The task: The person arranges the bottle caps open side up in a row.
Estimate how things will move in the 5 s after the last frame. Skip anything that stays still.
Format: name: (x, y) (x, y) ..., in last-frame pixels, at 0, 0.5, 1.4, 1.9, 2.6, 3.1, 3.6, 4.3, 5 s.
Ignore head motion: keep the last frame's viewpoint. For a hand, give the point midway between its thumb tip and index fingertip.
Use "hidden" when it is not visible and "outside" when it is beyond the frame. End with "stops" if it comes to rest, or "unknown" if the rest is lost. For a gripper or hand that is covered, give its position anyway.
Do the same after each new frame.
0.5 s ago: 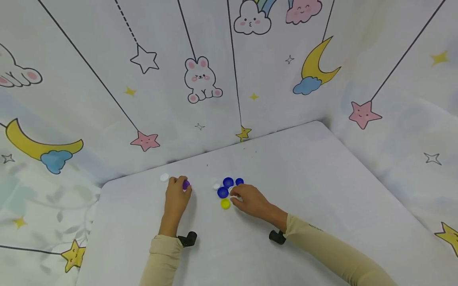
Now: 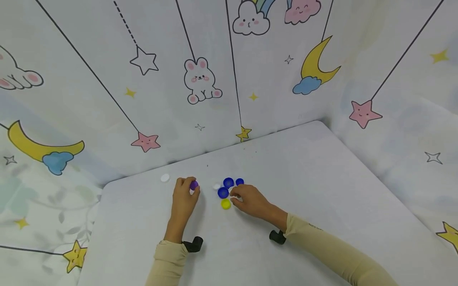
purple bottle cap: (194, 185) (204, 185) (217, 187) (225, 190) (232, 195) (236, 197) (240, 195) (241, 194) (249, 190)
left hand: (198, 184) (208, 184) (220, 187) (227, 194) (232, 199) (236, 200) (233, 199) stops
right hand: (232, 200) (233, 199) (233, 196) (234, 192) (233, 196) (238, 199) (242, 198) (243, 197) (252, 193)

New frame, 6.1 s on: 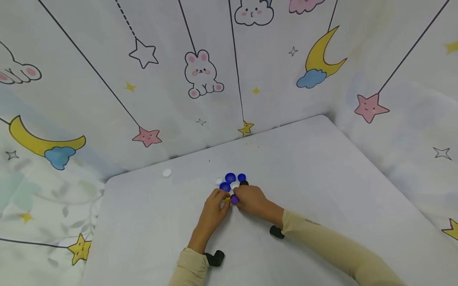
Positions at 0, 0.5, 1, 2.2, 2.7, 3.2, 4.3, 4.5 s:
white bottle cap: (167, 172) (167, 172) (167, 172) hidden hidden hidden (200, 183) (203, 183)
left hand: (231, 200) (232, 200) (226, 196) (173, 176) (173, 175) (183, 180) (204, 184) (207, 184)
right hand: (239, 201) (240, 199) (238, 197) (243, 191) (247, 192) (243, 192) (235, 189) (235, 190)

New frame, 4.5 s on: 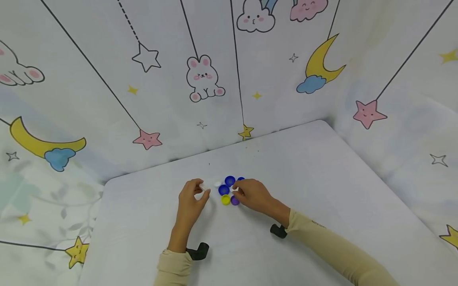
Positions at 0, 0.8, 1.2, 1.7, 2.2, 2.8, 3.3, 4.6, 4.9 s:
white bottle cap: (204, 186) (218, 192) (224, 194) (225, 195) (228, 196) (232, 197) (235, 198) (244, 196) (245, 198)
left hand: (207, 187) (221, 193) (224, 195) (225, 199) (227, 201) (231, 201) (235, 201) (243, 201) (244, 202)
right hand: (235, 193) (234, 194) (230, 196) (229, 196) (231, 198) (235, 199) (238, 201) (245, 199) (246, 200)

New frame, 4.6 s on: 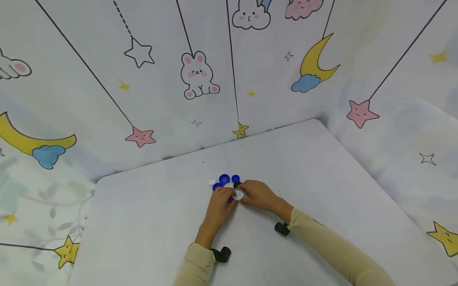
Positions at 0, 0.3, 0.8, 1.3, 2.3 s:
white bottle cap: (238, 195) (239, 196) (235, 203) (233, 200) (236, 205)
left hand: (237, 199) (238, 200) (234, 207) (233, 206) (236, 211)
right hand: (240, 197) (241, 199) (236, 204) (235, 202) (239, 207)

